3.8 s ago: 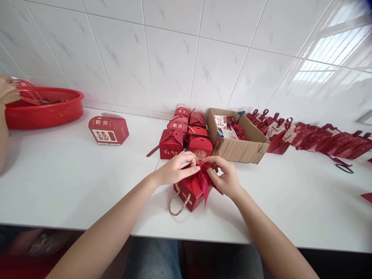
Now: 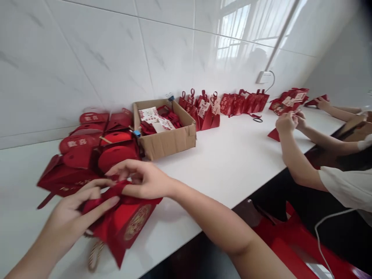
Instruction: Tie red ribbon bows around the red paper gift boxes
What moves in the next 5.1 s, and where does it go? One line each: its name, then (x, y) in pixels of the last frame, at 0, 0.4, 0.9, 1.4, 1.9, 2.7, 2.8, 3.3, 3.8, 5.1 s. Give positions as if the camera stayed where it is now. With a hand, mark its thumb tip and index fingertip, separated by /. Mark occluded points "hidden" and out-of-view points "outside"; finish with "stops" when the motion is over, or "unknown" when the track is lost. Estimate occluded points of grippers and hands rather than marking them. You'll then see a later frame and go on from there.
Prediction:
red gift box with ribbon bow and rope handles: (125, 221) (120, 227) (117, 235) (118, 235) (119, 233) (116, 232) (116, 233) (118, 241) (124, 238) (128, 231)
left hand: (117, 196)/(94, 214) (119, 204)/(88, 221) (104, 201)/(90, 226) (106, 207)/(86, 226) (107, 206)/(87, 225) (92, 200)/(95, 222) (98, 204)/(86, 229) (118, 223)/(74, 236) (122, 225)/(85, 240) (109, 211)/(92, 229)
right hand: (118, 192)/(108, 179) (125, 203)/(109, 192) (105, 204)/(116, 197) (104, 218)/(116, 218) (106, 220)/(116, 217) (113, 189)/(120, 185) (112, 188)/(120, 185) (106, 195)/(115, 193) (108, 186)/(121, 186) (114, 221)/(125, 219)

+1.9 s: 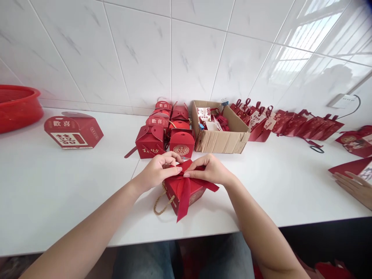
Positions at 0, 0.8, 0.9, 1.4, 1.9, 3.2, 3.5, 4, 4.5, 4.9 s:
red gift box with ribbon bow and rope handles: (184, 191) (185, 189) (185, 189) (186, 195) (188, 196) (189, 193) (188, 192) (189, 194) (188, 197) (187, 198)
left hand: (183, 168)/(169, 175) (179, 160)/(174, 175) (182, 164)/(170, 177) (190, 182)/(166, 178) (191, 186)/(171, 183) (184, 172)/(172, 179) (184, 169)/(170, 177) (183, 164)/(186, 174) (184, 165)/(182, 180) (160, 148)/(167, 156)
right hand: (185, 176)/(185, 178) (194, 157)/(192, 157) (193, 157)/(192, 157) (192, 159)/(192, 161) (189, 154)/(192, 158) (187, 180)/(190, 183) (188, 174)/(189, 177) (195, 155)/(190, 164) (190, 161)/(189, 169) (225, 197)/(201, 152)

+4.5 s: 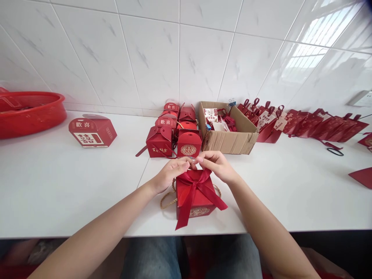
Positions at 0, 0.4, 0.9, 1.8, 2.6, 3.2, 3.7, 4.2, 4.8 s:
red gift box with ribbon bow and rope handles: (195, 194) (195, 195) (200, 180) (202, 170) (202, 164) (201, 160) (202, 166) (197, 176) (197, 178)
left hand: (191, 163)/(189, 178) (169, 147)/(175, 155) (172, 147)/(176, 153) (188, 160)/(186, 162) (187, 157)/(185, 156) (193, 160)/(185, 149) (183, 163)/(188, 148) (184, 166)/(186, 162) (187, 165)/(185, 166)
right hand: (197, 159)/(196, 167) (232, 196)/(208, 152) (204, 194)/(210, 162) (203, 180)/(210, 155) (202, 184)/(212, 151) (204, 181)/(210, 150) (203, 185)/(208, 155) (206, 203)/(204, 157) (217, 171)/(207, 161)

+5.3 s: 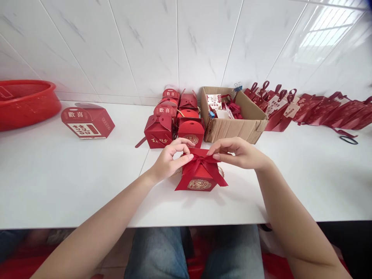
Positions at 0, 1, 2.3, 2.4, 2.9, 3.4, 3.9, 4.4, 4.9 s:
red gift box with ribbon bow and rope handles: (199, 170) (201, 175) (198, 184) (198, 184) (199, 183) (200, 184) (199, 182) (199, 182) (213, 171)
left hand: (193, 155)/(187, 162) (196, 154)/(185, 161) (202, 173)/(199, 174) (202, 174)/(198, 176) (202, 174)/(195, 178) (203, 173)/(205, 163) (184, 153)/(187, 158) (179, 143)/(185, 151) (188, 154)/(191, 149)
right hand: (214, 157)/(209, 158) (201, 161)/(200, 167) (210, 154)/(208, 151) (209, 153)/(209, 151) (209, 153)/(211, 151) (212, 154)/(210, 154) (212, 151)/(210, 153) (226, 198)/(214, 157) (217, 190)/(222, 152)

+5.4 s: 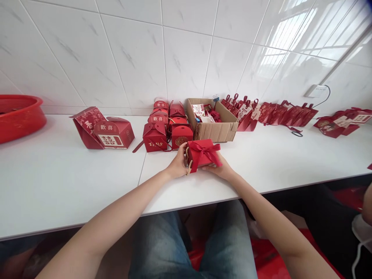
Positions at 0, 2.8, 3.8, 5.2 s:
left hand: (199, 171)/(190, 142) (198, 171)/(188, 146) (187, 168)/(182, 153) (200, 144)/(199, 149)
right hand: (203, 169)/(204, 151) (218, 166)/(217, 171) (213, 168)/(217, 169) (211, 159)/(209, 168)

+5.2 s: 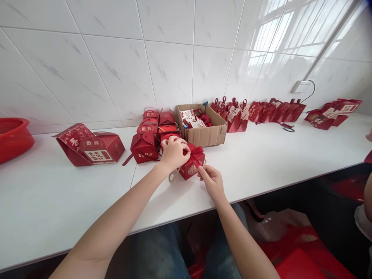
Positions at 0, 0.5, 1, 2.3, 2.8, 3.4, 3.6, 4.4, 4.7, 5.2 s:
red gift box with ribbon bow and rope handles: (191, 162) (189, 161) (190, 160) (233, 131) (232, 133) (231, 131) (231, 131) (231, 131) (231, 131) hidden
red floral-print paper gift box: (74, 143) (74, 143) (74, 143) (74, 143) (75, 143) (42, 136) (31, 134) (185, 159) stops
left hand: (189, 152)/(189, 156) (169, 140)/(168, 139) (164, 157)/(163, 154) (159, 157)/(158, 152) (104, 148)/(86, 145) unknown
right hand: (200, 167)/(199, 175) (195, 177)/(207, 163) (184, 170)/(197, 154) (222, 138)/(239, 133) (229, 144)/(241, 137) (234, 142)/(243, 137) (234, 142)/(243, 136) (225, 116)/(224, 112) (189, 117)/(189, 116) (188, 118)/(191, 118)

